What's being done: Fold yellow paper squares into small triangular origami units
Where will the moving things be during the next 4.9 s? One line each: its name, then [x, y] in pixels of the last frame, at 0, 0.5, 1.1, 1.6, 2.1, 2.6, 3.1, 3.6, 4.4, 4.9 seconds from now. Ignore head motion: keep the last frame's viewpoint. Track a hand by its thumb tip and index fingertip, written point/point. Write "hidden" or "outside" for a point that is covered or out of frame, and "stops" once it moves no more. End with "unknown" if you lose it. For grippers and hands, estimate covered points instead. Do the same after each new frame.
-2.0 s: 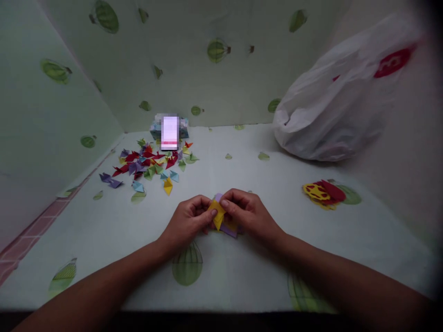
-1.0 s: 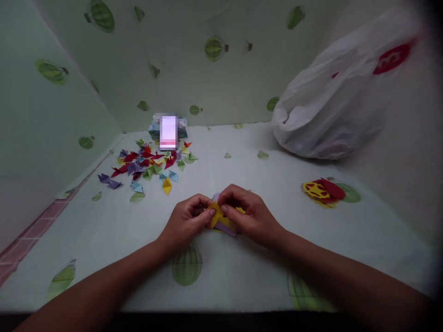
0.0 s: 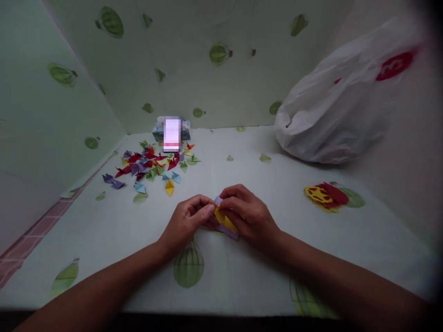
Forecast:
left hand: [216, 206]/[217, 210] [217, 206]/[216, 212] [217, 208]/[215, 217] [217, 208]/[213, 218] [213, 209]/[212, 218] [212, 208]/[211, 218] [210, 203]/[210, 213] [220, 212]/[220, 213] [220, 212]/[222, 206] [215, 207]/[218, 216]
right hand: [225, 207]/[221, 213] [224, 208]/[221, 215] [224, 209]/[222, 218] [223, 209]/[222, 217] [223, 210]/[223, 218] [222, 211]/[222, 217] [226, 208]/[226, 216] [225, 207]/[226, 212] [223, 208]/[225, 210] [222, 215]/[217, 224]

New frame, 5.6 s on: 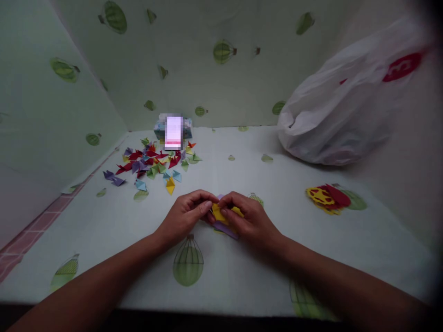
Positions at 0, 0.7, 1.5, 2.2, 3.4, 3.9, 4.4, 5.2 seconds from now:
yellow folded origami paper: [219, 212] [222, 222] [216, 217] [218, 206] [221, 220] stops
left hand: [214, 203]/[218, 203] [217, 214]/[216, 214] [209, 210]/[207, 213] [218, 204]/[222, 202] [218, 218]/[222, 222] [221, 211]/[223, 222] [222, 213]/[221, 220] [222, 215]/[218, 220]
right hand: [225, 210]/[222, 212] [219, 214]/[223, 213] [220, 222]/[219, 228] [222, 212]/[214, 212] [219, 213]/[221, 217] [220, 212]/[223, 216] stops

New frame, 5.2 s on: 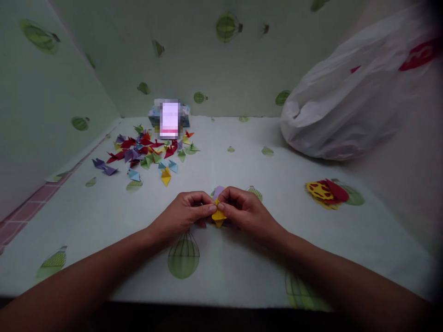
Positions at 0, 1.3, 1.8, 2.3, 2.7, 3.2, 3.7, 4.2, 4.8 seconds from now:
left hand: [221, 208]/[216, 213] [220, 204]/[216, 212] [221, 205]/[216, 209] [219, 207]/[216, 211] [219, 208]/[215, 211] [218, 211]/[215, 215] [219, 214]/[215, 216] [220, 217]/[215, 220] [222, 216]/[216, 218]

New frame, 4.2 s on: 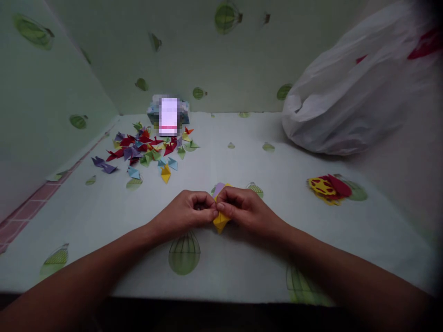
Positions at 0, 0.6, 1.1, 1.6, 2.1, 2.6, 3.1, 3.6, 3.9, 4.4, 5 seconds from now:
yellow folded origami paper: [220, 218] [221, 216] [218, 208] [217, 209] [218, 211] [218, 213] [215, 212] [216, 213] [216, 213] [214, 213] [210, 195]
left hand: [220, 214]/[215, 217] [223, 213]/[216, 215] [217, 203]/[215, 205] [218, 203]/[214, 206] [219, 206]/[215, 209] [220, 204]/[217, 210] [214, 201]/[213, 207] [215, 202]/[214, 207] [217, 201]/[215, 207] [214, 199]/[212, 205] [201, 189]/[198, 194]
right hand: [217, 204]/[223, 213] [216, 201]/[223, 211] [218, 195]/[222, 203] [216, 200]/[221, 206] [215, 203]/[220, 209] [214, 204]/[222, 209] [214, 206]/[218, 210] [215, 207]/[218, 212] [216, 207]/[219, 213] [215, 206]/[219, 212] [213, 209]/[220, 202]

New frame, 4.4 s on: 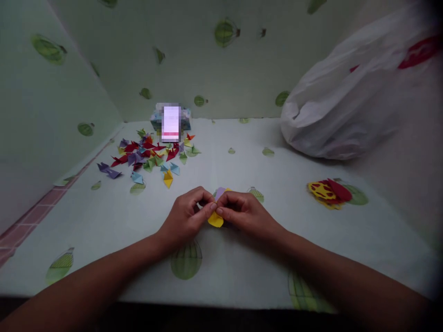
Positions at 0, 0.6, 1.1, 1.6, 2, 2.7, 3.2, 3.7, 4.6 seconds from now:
yellow folded origami paper: [216, 217] [211, 199] [213, 202] [214, 200] [216, 200] [216, 203] [214, 204] [216, 207] [215, 209]
left hand: [215, 203]/[213, 209] [203, 194]/[200, 198] [207, 199]/[208, 195] [214, 201]/[208, 200] [218, 205]/[211, 204] [214, 205]/[208, 205] [212, 207]/[211, 207] [209, 193]/[213, 194] [215, 196]/[215, 206]
right hand: [216, 210]/[221, 216] [215, 213]/[222, 206] [224, 201]/[219, 206] [218, 203]/[218, 194] [218, 202]/[218, 197] [226, 203]/[210, 198] [223, 204]/[213, 205] [226, 202]/[222, 208] [223, 205]/[219, 210]

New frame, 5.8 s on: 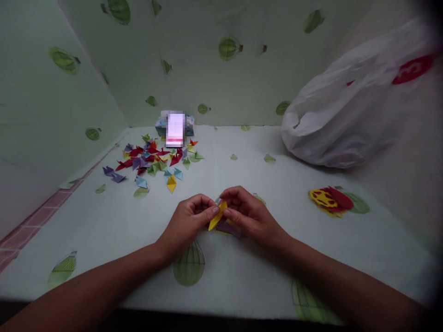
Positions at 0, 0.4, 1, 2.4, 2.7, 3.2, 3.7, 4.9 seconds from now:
yellow folded origami paper: [218, 215] [219, 219] [220, 221] [219, 220] [218, 218] [217, 220] [218, 218] [219, 225]
right hand: [224, 212]/[222, 201] [224, 210]/[227, 214] [223, 212]/[227, 216] [221, 210]/[225, 217] [222, 205]/[224, 216] [217, 213]/[222, 216] [223, 201]/[224, 215] [219, 216]/[224, 219]

